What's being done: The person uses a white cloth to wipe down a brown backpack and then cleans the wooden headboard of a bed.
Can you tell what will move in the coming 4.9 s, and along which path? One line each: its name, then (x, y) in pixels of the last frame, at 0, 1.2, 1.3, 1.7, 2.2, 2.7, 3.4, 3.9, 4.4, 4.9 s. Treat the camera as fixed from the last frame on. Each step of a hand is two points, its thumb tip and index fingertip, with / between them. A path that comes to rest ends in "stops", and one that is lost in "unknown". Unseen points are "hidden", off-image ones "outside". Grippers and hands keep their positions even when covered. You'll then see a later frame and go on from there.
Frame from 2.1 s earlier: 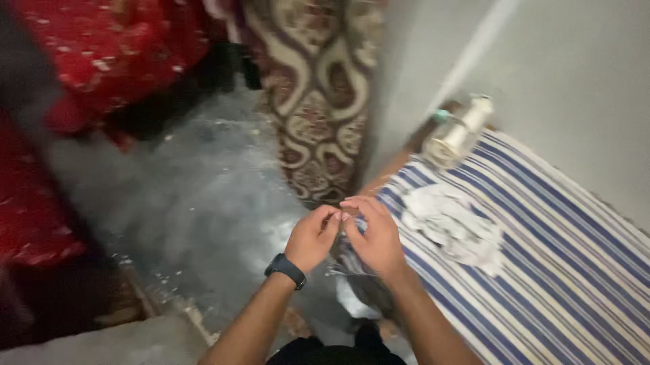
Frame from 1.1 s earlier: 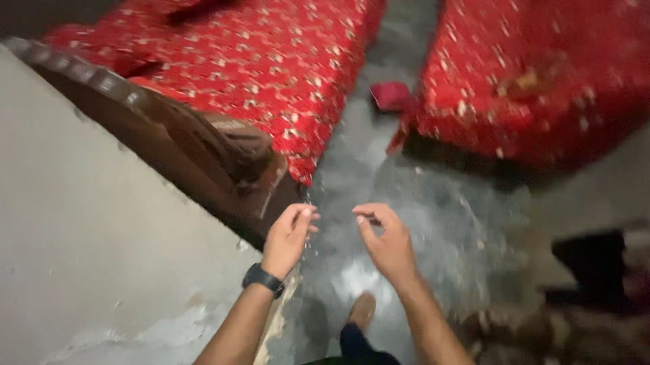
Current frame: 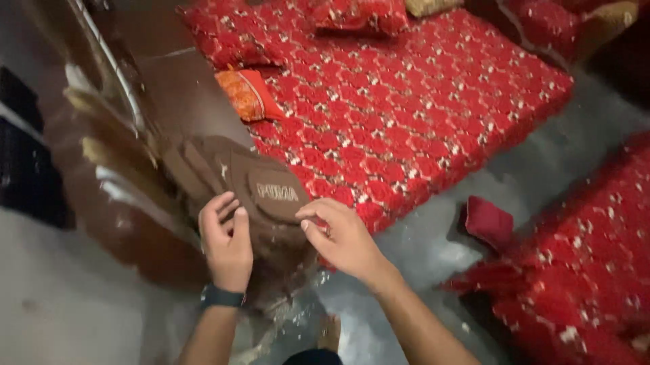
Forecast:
brown Puma backpack: (254, 203) (262, 188) (259, 191) (255, 189) (256, 193) (256, 193) (255, 197) (262, 197) (279, 208) (333, 309)
left hand: (240, 211)/(229, 195) (224, 169)/(171, 173) (227, 168)/(178, 172) (224, 171)/(193, 178) (229, 181)/(199, 184) (223, 187)/(196, 191) (238, 195)/(195, 189) (269, 195)/(216, 190) (301, 191)/(253, 219) (356, 311)/outside
right hand: (306, 226)/(302, 217) (200, 161)/(216, 152) (202, 168)/(220, 150) (212, 168)/(229, 174) (211, 176)/(234, 180) (206, 178)/(234, 190) (200, 184)/(230, 189) (226, 188)/(258, 193) (252, 209)/(278, 200) (322, 333)/(344, 308)

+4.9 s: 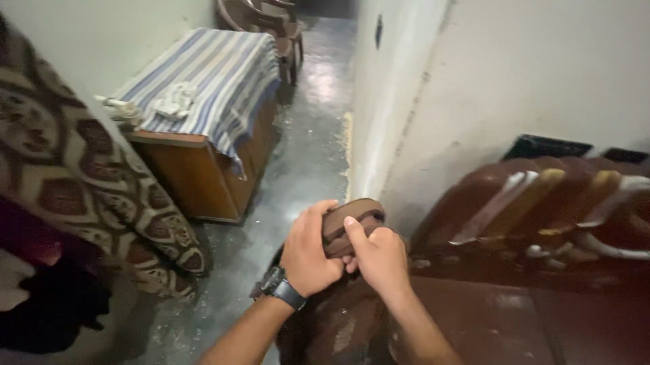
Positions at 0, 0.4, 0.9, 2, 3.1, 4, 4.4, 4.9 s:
brown Puma backpack: (340, 299) (240, 248) (209, 205) (219, 42) outside outside (125, 7) (125, 7)
left hand: (345, 252)/(333, 202) (218, 201)/(202, 159) (173, 141)/(150, 99) outside outside outside (120, 45)/(109, 42) (167, 85)/(155, 97)
right hand: (350, 219)/(349, 257) (224, 169)/(230, 205) (176, 107)/(186, 143) outside outside outside (157, 58)/(151, 60) (174, 85)/(163, 86)

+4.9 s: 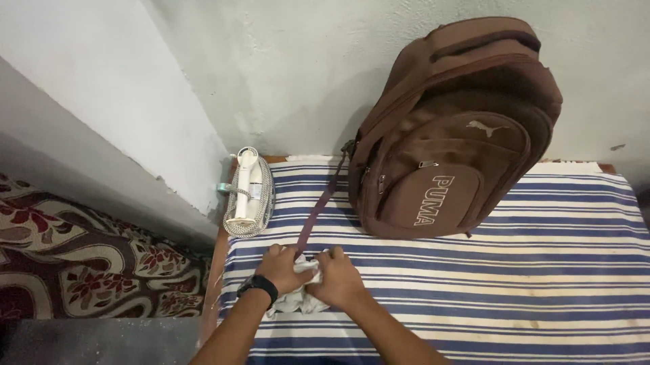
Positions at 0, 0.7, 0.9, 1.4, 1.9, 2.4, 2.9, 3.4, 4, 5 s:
brown Puma backpack: (452, 134) (452, 134) (452, 134) (460, 137) (439, 136) (426, 139) (429, 141) (431, 140) (448, 134) (463, 136)
white cloth: (299, 289) (332, 258) (365, 263) (525, 146) (496, 125) (437, 132) (464, 145) (463, 143) (459, 212) (453, 224)
left hand: (314, 274)/(297, 253) (325, 222)/(321, 209) (362, 214)/(364, 199) (470, 130)/(471, 105) (465, 107)/(450, 92) (437, 105)/(434, 96) (440, 109)/(437, 99) (446, 108)/(439, 98) (430, 174)/(450, 158) (446, 176)/(441, 171)
right hand: (310, 295)/(320, 261) (333, 246)/(330, 221) (364, 245)/(366, 211) (507, 152)/(582, 130) (482, 129)/(538, 111) (436, 148)/(456, 116) (468, 151)/(486, 132) (469, 157)/(489, 127) (477, 221)/(512, 171) (480, 194)/(482, 173)

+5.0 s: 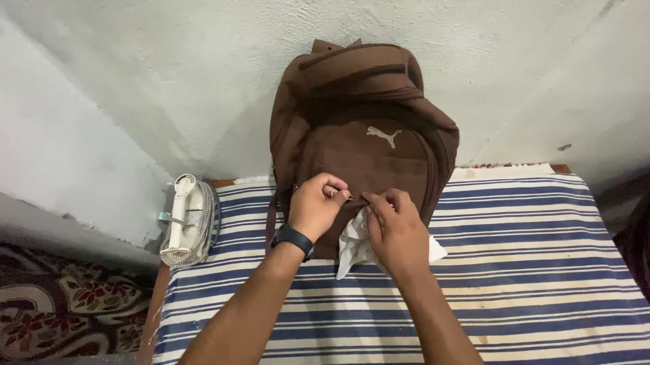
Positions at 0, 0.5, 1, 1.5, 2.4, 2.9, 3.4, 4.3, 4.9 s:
white cloth: (364, 241) (364, 241) (364, 241) (364, 241) (360, 269) (353, 239) (327, 214) (323, 213) (333, 249)
left hand: (346, 194)/(343, 189) (334, 196)/(323, 196) (313, 205)/(303, 207) (306, 222)/(297, 225) (327, 253)/(329, 251) (322, 225)/(322, 217) (301, 208)/(313, 195) (298, 219)/(312, 195) (307, 212)/(317, 195)
right hand: (367, 211)/(366, 190) (367, 211)/(366, 197) (365, 211)/(363, 201) (366, 210)/(365, 198) (382, 255)/(392, 255) (357, 255)/(368, 230) (323, 236)/(326, 206) (321, 229)/(330, 200) (332, 265)/(336, 236)

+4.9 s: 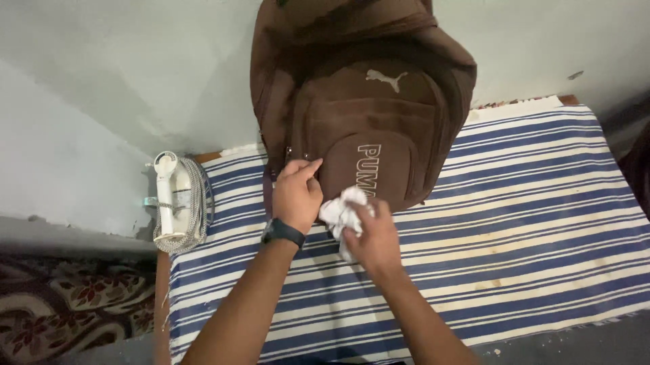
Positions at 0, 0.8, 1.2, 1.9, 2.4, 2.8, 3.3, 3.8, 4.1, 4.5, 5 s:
white cloth: (346, 215) (376, 212) (388, 187) (397, 208) (394, 156) (346, 134) (375, 116) (322, 118) (315, 130) (297, 149) (287, 172)
left hand: (313, 178)/(322, 158) (344, 168)/(353, 138) (346, 169)/(353, 146) (341, 169)/(350, 154) (330, 170)/(338, 160) (326, 174)/(329, 157) (320, 180)/(322, 171) (319, 188)/(325, 178) (318, 190)/(330, 182) (299, 186)/(306, 181) (264, 163)/(270, 158)
right hand: (346, 232)/(348, 201) (384, 219)/(394, 194) (395, 195)/(405, 167) (409, 205)/(426, 193) (398, 139)/(425, 132) (335, 140)/(347, 111) (367, 136)/(413, 102) (329, 123)/(335, 84) (326, 137)/(317, 101) (313, 165)/(302, 127) (301, 184)/(289, 152)

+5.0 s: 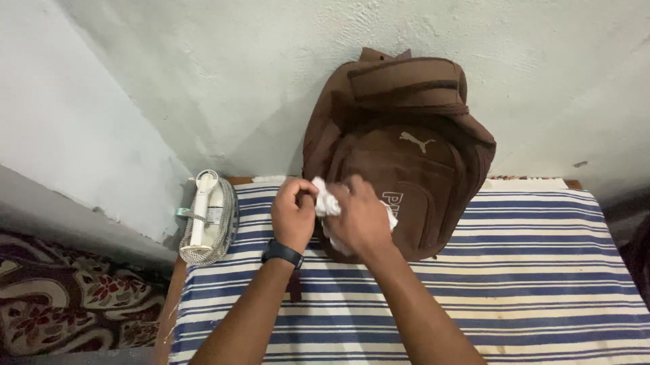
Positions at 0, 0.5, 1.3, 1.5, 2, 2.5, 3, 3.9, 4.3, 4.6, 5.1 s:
brown Puma backpack: (396, 159) (395, 159) (399, 162) (403, 163) (401, 163) (407, 166) (417, 168) (396, 168) (406, 168) (406, 168) (405, 160)
white cloth: (335, 205) (351, 162) (388, 142) (385, 153) (427, 167) (444, 197) (468, 221) (424, 163) (426, 152) (378, 151) (404, 152)
left hand: (307, 194)/(314, 190) (323, 178)/(323, 157) (361, 169)/(369, 148) (360, 168)/(371, 149) (364, 166)/(377, 156) (367, 162)/(374, 153) (363, 165)/(374, 156) (360, 182)/(390, 147) (386, 200)/(368, 131) (369, 191)/(357, 134) (394, 178)/(408, 114)
right hand: (336, 218)/(331, 188) (366, 159)/(379, 128) (383, 156)/(394, 124) (378, 157)/(384, 136) (427, 168)/(445, 139) (456, 194)/(480, 178) (508, 210)/(492, 201) (411, 166)/(430, 135) (424, 150)/(444, 123) (411, 150)/(405, 120) (415, 164)/(421, 134)

